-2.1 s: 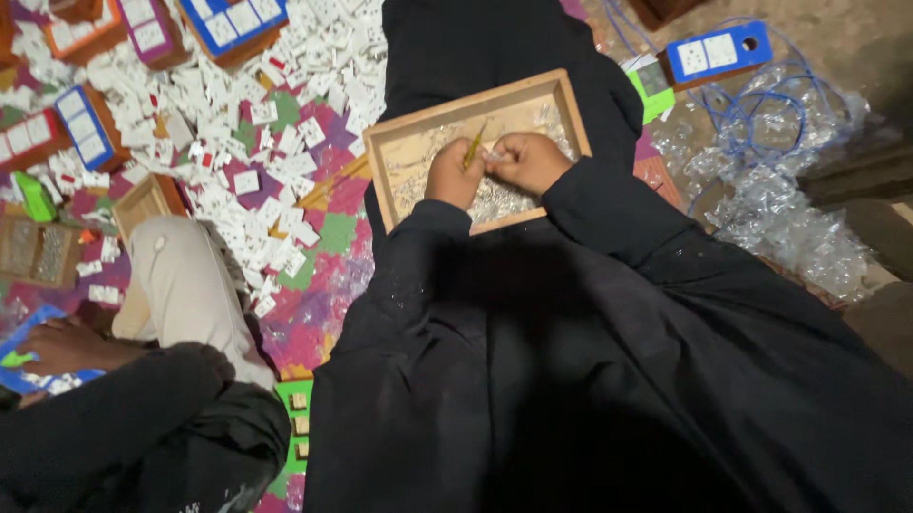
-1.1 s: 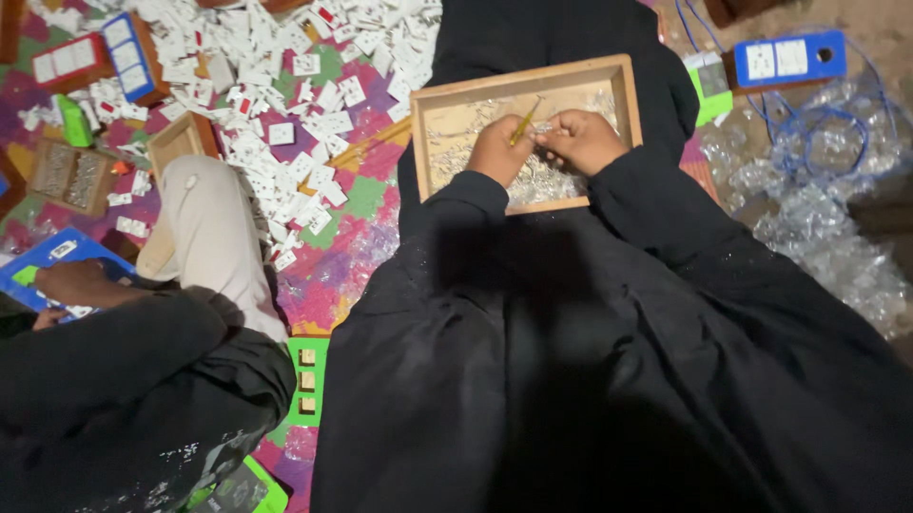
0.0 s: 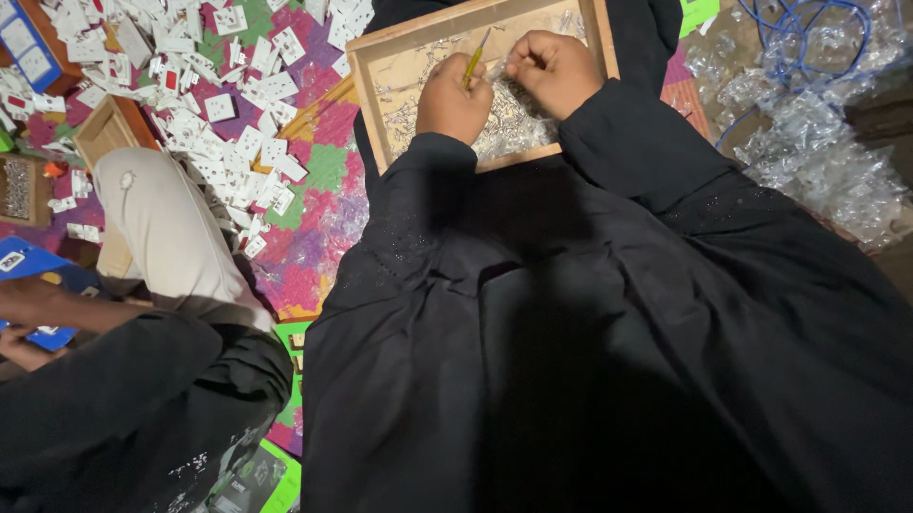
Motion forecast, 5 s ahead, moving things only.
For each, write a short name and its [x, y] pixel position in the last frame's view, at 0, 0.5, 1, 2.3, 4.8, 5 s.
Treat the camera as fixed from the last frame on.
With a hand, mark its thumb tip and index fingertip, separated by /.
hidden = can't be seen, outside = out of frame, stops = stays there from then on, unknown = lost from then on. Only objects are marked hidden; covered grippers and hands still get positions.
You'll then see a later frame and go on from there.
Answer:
yellow screwdriver: [474, 61] [482, 66] [457, 74] [410, 55] [517, 113] [508, 115]
small clear screw packet: [498, 71] [498, 66] [475, 80] hidden hidden hidden
left hand: [483, 83]/[477, 70] [490, 77]/[485, 71] [474, 75]/[469, 71] [431, 40]/[425, 27] [515, 128]/[524, 109] [507, 113]/[515, 108]
right hand: [511, 70]/[516, 71] [511, 77]/[511, 74] [477, 83]/[477, 75] [481, 102]/[485, 81] unknown

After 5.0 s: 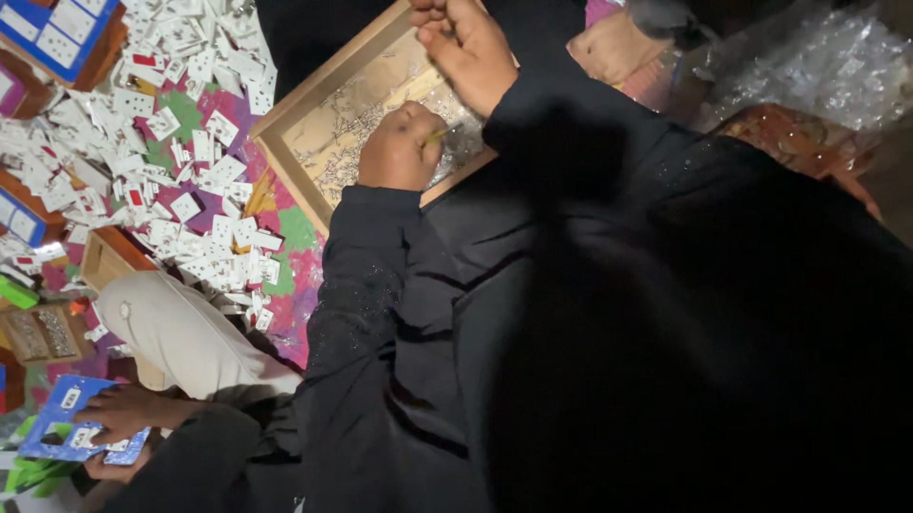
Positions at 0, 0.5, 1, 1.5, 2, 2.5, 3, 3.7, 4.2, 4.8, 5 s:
yellow screwdriver: [437, 135] [426, 129] [378, 111] [383, 108] [378, 101] [383, 108] [412, 114] [406, 89] [407, 78] [404, 89] [403, 88]
small clear screw packet: hidden hidden [407, 105] [411, 103] [410, 99] [409, 105] [424, 102] [418, 77] [421, 65] [412, 78] [408, 90]
left hand: [435, 133]/[440, 127] [431, 131]/[432, 121] [402, 104]/[396, 82] [407, 108]/[408, 104] [396, 103]/[393, 102] [403, 104]/[403, 107] [413, 116]/[408, 112] [407, 100]/[401, 81] [409, 97]/[404, 70] [407, 101]/[403, 82] [409, 97]/[404, 84]
right hand: [402, 9]/outside [407, 10]/outside [411, 110]/[410, 100] [420, 97]/[419, 96] [416, 94]/[424, 91] [419, 99]/[425, 99] [426, 113]/[424, 104] [408, 53]/[413, 62] [405, 43]/[408, 57] [409, 75]/[408, 72] [411, 85]/[407, 84]

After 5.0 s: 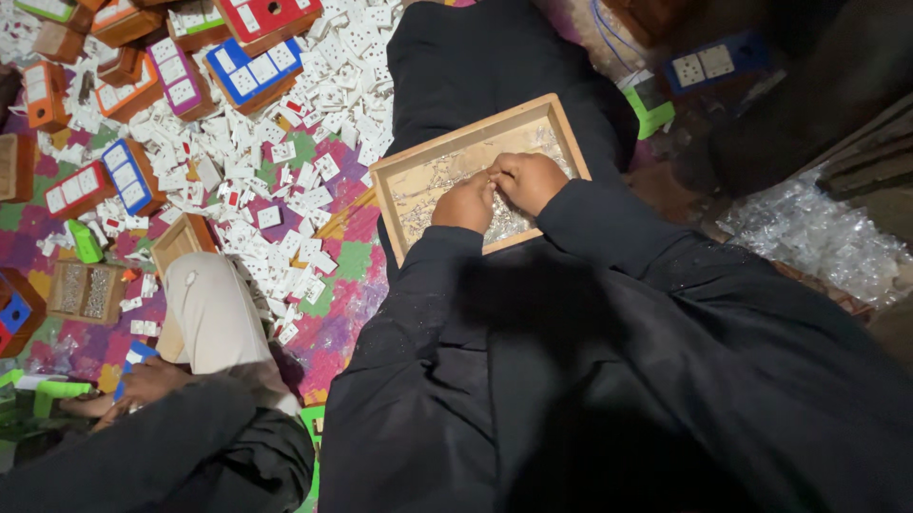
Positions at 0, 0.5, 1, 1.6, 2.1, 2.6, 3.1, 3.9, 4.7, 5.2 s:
yellow screwdriver: [489, 175] [490, 170] [451, 158] [474, 176] [477, 174] [470, 174] [471, 179] [478, 184] [381, 184] [402, 192]
small clear screw packet: [494, 177] [504, 160] hidden hidden hidden hidden hidden hidden hidden hidden
left hand: [492, 182]/[490, 173] [485, 175]/[477, 176] [459, 162]/[453, 164] [487, 179]/[486, 181] [483, 184]/[480, 181] [471, 184]/[467, 179] [478, 187]/[475, 181] [488, 187]/[484, 185] [388, 184]/[384, 182] [407, 198]/[401, 187]
right hand: [498, 173]/[495, 172] [495, 166]/[504, 172] [490, 209]/[500, 211] [492, 187]/[497, 186] [494, 185]/[504, 189] [496, 183]/[504, 186] [500, 182]/[502, 185] [493, 183]/[495, 186] [496, 190]/[490, 181] [507, 155]/[512, 130]

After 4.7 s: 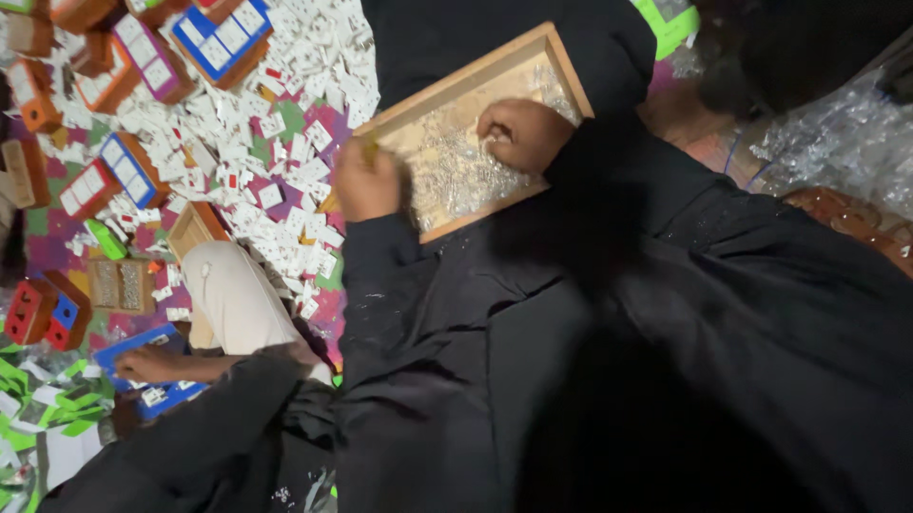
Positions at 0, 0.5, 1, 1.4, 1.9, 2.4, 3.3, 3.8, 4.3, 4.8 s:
yellow screwdriver: [369, 150] [393, 156] [485, 135] [463, 120] [463, 123] [463, 133] [459, 132] [462, 133] [469, 133] [462, 130]
left hand: [376, 149]/[373, 148] [399, 162]/[391, 150] [473, 138]/[475, 136] [477, 121]/[474, 106] [480, 128]/[475, 114] [473, 140]/[470, 128] [468, 144]/[467, 139] [476, 142]/[474, 139] [484, 138]/[488, 126] [476, 132]/[473, 139]
right hand: [494, 141]/[486, 132] [503, 99]/[505, 69] [495, 92]/[494, 70] [489, 136]/[486, 122] [488, 133]/[494, 129] [483, 141]/[488, 126] [488, 145]/[489, 138] [494, 139]/[497, 129] [494, 135]/[494, 130] [494, 130]/[505, 131]

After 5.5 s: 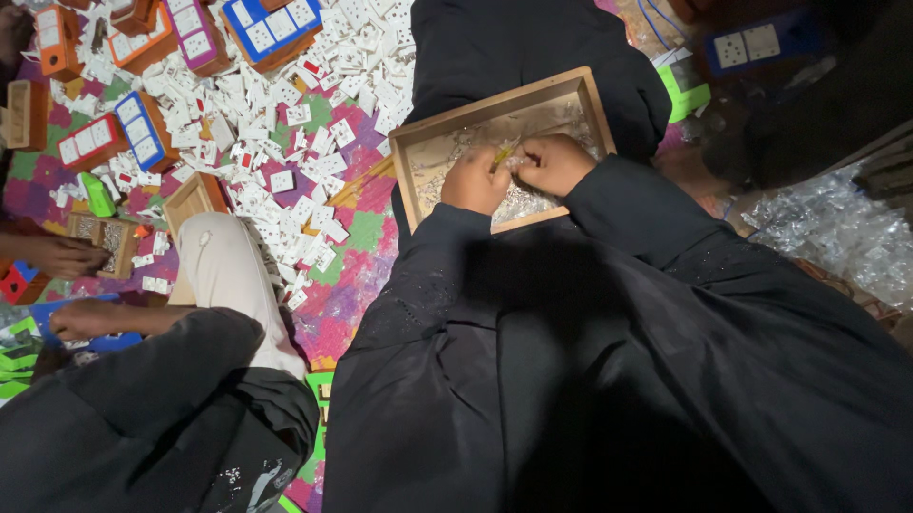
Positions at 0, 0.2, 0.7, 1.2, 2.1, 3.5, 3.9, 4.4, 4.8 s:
yellow screwdriver: [504, 154] [507, 157] [511, 151] [521, 144] [525, 138] [506, 150] [498, 143] [514, 135] [514, 132]
small clear screw packet: [519, 158] [520, 161] [526, 145] [533, 142] hidden hidden hidden hidden hidden
small clear screw packet: hidden hidden hidden hidden hidden hidden [515, 151] [526, 141] [526, 135]
left hand: [503, 165]/[498, 156] [508, 166]/[502, 159] [507, 163]/[506, 152] [511, 157]/[511, 155] [520, 141]/[521, 143] [518, 149]/[512, 139] [514, 146]/[509, 148] [518, 145]/[513, 139] [517, 141]/[511, 137]
right hand: [515, 169]/[522, 165] [514, 170]/[519, 165] [528, 140]/[523, 144] [531, 122]/[528, 127] [524, 129]/[519, 124] [515, 159]/[519, 158] [513, 155]/[525, 158] [523, 142]/[529, 147] [522, 137]/[523, 143]

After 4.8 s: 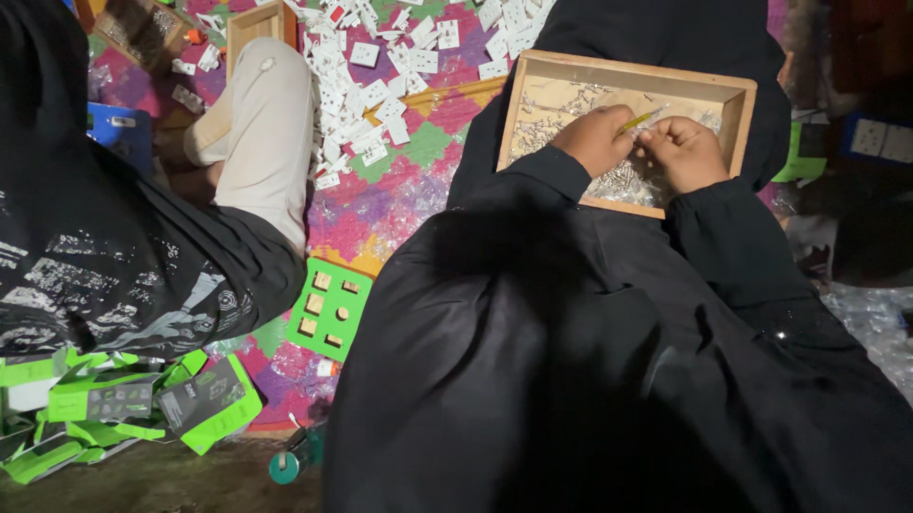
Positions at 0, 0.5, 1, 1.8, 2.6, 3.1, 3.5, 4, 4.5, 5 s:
yellow screwdriver: [638, 121] [623, 116] [607, 128] [612, 136] [640, 120] [647, 119] [634, 98] [437, 68] [497, 93] hidden
small clear screw packet: [646, 130] [627, 140] [625, 144] [629, 147] hidden hidden hidden hidden hidden hidden
left hand: [636, 131]/[631, 124] [615, 128]/[616, 116] [610, 139]/[603, 136] [622, 146]/[617, 139] [648, 126]/[649, 116] [655, 125]/[656, 107] [633, 108]/[633, 102] [430, 76]/[430, 74] [487, 100]/[482, 93] [572, 179]/[562, 179]
right hand: [639, 130]/[637, 137] [629, 148]/[633, 153] [634, 147]/[635, 153] [633, 151]/[636, 148] [639, 138]/[644, 127] [643, 136]/[650, 120] [628, 157]/[634, 142] [604, 184]/[600, 164] [612, 183]/[613, 175] [651, 150]/[653, 144]

